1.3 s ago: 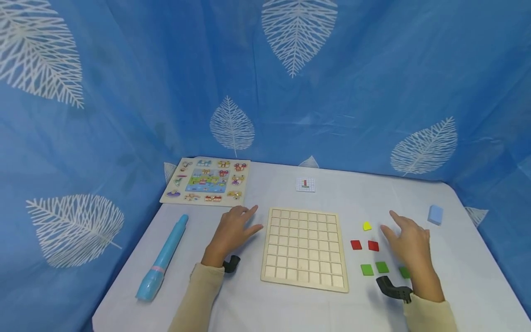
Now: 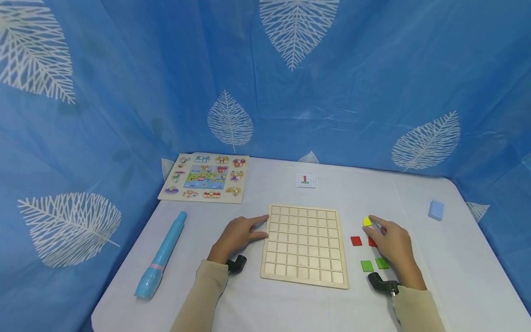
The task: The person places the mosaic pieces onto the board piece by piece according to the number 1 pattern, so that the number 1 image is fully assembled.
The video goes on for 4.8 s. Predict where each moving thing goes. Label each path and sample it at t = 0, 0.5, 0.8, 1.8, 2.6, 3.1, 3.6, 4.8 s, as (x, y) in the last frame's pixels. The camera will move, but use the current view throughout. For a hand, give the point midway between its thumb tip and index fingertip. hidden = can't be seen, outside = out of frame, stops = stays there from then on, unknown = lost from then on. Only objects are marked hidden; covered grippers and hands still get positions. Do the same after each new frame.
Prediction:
yellow mosaic piece: (367, 222) (366, 221) (367, 221) (351, 217) (315, 213) (302, 214) (295, 216) (294, 219)
right hand: (371, 224) (371, 225) (372, 225) (356, 220) (317, 215) (304, 216) (296, 219) (296, 222)

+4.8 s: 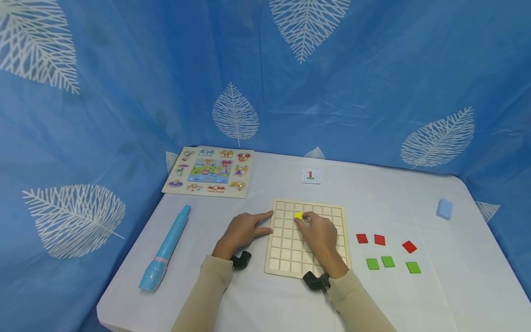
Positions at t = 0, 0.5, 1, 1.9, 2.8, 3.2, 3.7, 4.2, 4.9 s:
red square tile: (362, 238) (362, 238) (362, 238) (362, 238) (362, 238) (363, 238) (362, 237) (362, 236) (346, 225)
right hand: (301, 219) (302, 218) (309, 212) (368, 233) (368, 236) (366, 239) (365, 239) (365, 237) (350, 227)

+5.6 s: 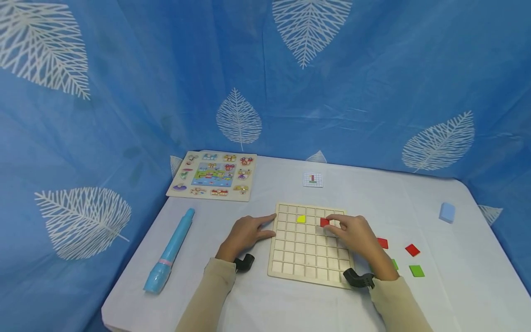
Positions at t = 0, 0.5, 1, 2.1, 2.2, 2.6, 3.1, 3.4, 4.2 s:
red square tile: (324, 222) (314, 218) stops
right hand: (328, 224) (316, 220) (314, 220) (313, 220) (313, 220) (315, 218) (331, 218) (358, 223) (391, 243)

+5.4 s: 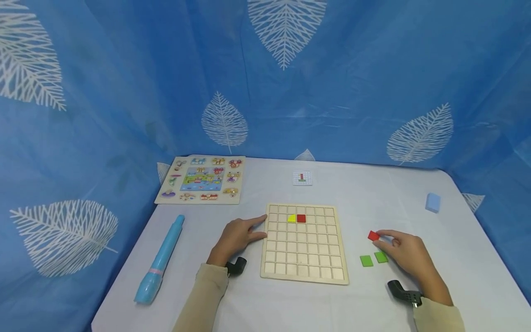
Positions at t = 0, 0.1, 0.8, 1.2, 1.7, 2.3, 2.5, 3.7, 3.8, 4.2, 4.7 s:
red square tile: (373, 236) (373, 236) (368, 230) (352, 224) (326, 220) (308, 223) (305, 224) (302, 227) stops
right hand: (380, 239) (380, 239) (373, 233) (356, 228) (330, 224) (311, 226) (308, 227) (305, 230) (305, 230) (312, 225) (352, 222)

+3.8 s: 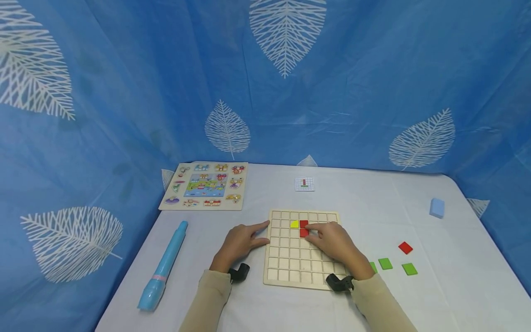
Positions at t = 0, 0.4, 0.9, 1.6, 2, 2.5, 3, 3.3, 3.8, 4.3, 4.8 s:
red square tile: (405, 248) (405, 248) (405, 248) (405, 248) (405, 246) (407, 246) (403, 241) (398, 237) (383, 226) (359, 226) (329, 230)
right hand: (308, 235) (314, 230) (355, 227) (407, 247) (413, 251) (415, 252) (411, 246) (406, 242) (389, 229) (365, 230) (334, 231)

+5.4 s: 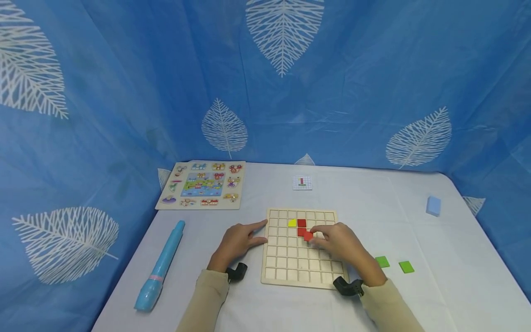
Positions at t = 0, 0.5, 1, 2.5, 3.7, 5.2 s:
green square tile: (368, 266) (368, 266) (368, 266) (368, 266) (368, 263) (331, 252)
right hand: (312, 239) (306, 243) (305, 244) (368, 255) (372, 266) (333, 254)

